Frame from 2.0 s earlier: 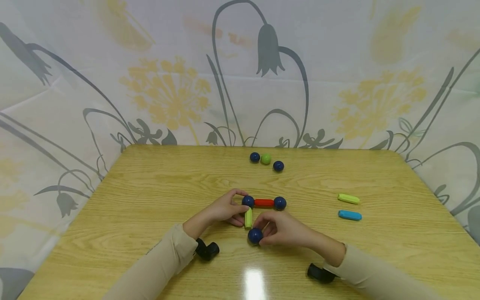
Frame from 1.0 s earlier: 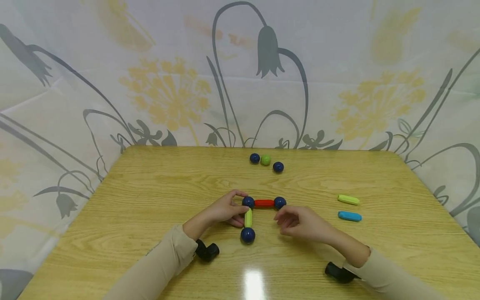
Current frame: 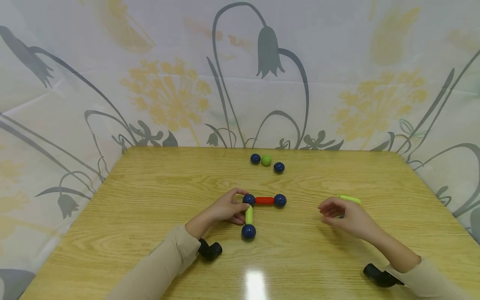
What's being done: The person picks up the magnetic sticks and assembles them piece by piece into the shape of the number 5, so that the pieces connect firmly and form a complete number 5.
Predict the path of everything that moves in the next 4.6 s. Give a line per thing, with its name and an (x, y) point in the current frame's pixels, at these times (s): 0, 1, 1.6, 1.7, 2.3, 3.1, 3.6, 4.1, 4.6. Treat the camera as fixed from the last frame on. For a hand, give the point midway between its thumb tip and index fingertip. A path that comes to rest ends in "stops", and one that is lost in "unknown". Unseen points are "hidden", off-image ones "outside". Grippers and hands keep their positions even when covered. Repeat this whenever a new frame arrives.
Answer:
light blue magnetic stick: (353, 217) (352, 218) (334, 220) (331, 220) (315, 220) (294, 222) (281, 223) (271, 226) (267, 231)
right hand: (321, 213) (344, 217) (329, 219) (326, 219) (310, 220) (290, 222) (277, 224) (267, 228) (264, 231)

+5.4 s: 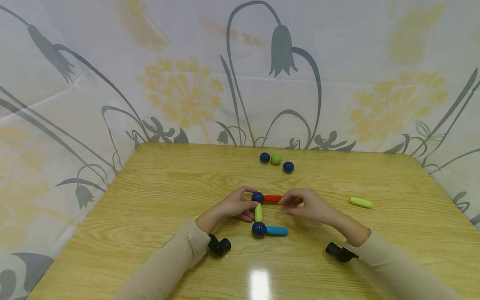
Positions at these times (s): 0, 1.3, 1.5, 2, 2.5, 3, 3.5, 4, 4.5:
dark blue magnetic ball: (288, 167) (288, 167) (288, 167) (288, 167) (288, 167) (289, 168) (289, 170) (287, 174) (286, 180)
right hand: (283, 208) (290, 177) (292, 173) (293, 167) (291, 167) (290, 168) (290, 170) (287, 175) (287, 182)

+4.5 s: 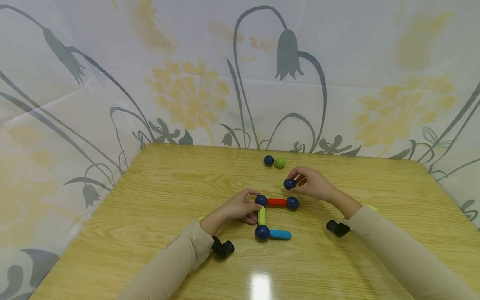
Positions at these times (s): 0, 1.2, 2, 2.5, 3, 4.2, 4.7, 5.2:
dark blue magnetic ball: (289, 183) (291, 207) (298, 227) (298, 232) (298, 232) (299, 236) stops
left hand: (263, 199) (263, 199) (263, 199) (263, 199) (263, 199) (262, 199) (266, 215) (267, 226)
right hand: (290, 185) (292, 209) (298, 229) (294, 234) (289, 237) (315, 216) (339, 207) (354, 204)

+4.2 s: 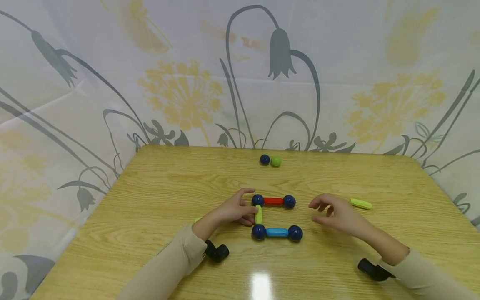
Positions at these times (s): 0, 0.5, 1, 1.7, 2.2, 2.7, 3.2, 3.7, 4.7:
dark blue magnetic ball: (259, 232) (259, 232) (260, 233) (258, 222) (259, 219) stops
dark blue magnetic ball: (289, 202) (289, 202) (290, 202) (286, 194) stops
dark blue magnetic ball: (295, 233) (295, 233) (296, 234) (292, 222) stops
red magnetic stick: (273, 201) (273, 201) (273, 201) (272, 193) stops
yellow-green magnetic stick: (258, 215) (258, 215) (258, 217) (257, 207) stops
light blue magnetic stick: (277, 232) (277, 232) (278, 233) (275, 222) stops
yellow-green magnetic stick: (361, 203) (361, 203) (360, 200) (355, 204) (346, 211) (330, 222) (311, 237) (299, 242) (296, 239)
left hand: (258, 198) (263, 214) (264, 225) (263, 214) stops
right hand: (311, 213) (335, 204) (349, 200) (351, 204) (341, 207) (323, 216) (305, 222) (295, 223) (301, 214)

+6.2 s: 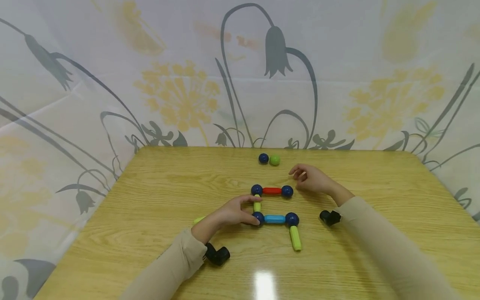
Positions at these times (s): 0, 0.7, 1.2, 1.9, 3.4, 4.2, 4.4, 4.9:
green magnetic ball: (275, 160) (275, 160) (287, 169) (300, 186) (296, 248) (298, 255) stops
left hand: (263, 210) (263, 210) (263, 210) (263, 210) (262, 206) (260, 205) (253, 203) (224, 204)
right hand: (295, 180) (282, 164) (285, 171) (297, 187) (296, 247) (299, 259) (298, 258) (300, 249)

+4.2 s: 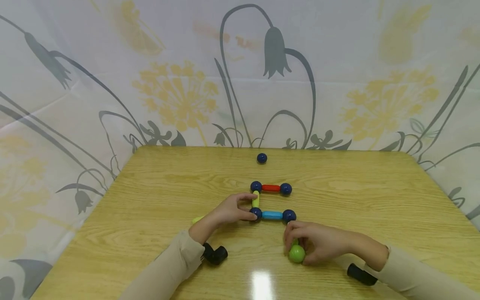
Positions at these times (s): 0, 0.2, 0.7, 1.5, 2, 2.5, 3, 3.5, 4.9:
yellow-green magnetic stick: (197, 219) (197, 219) (197, 219) (205, 219) (227, 222) (241, 227) (258, 235) (269, 244) (277, 249)
left hand: (258, 205) (251, 202) (223, 204) (212, 219) (233, 223) (247, 228) (263, 236) (274, 245) (279, 246)
right hand: (297, 257) (296, 256) (298, 247) (298, 241) (297, 239) (296, 236) (295, 235) unknown

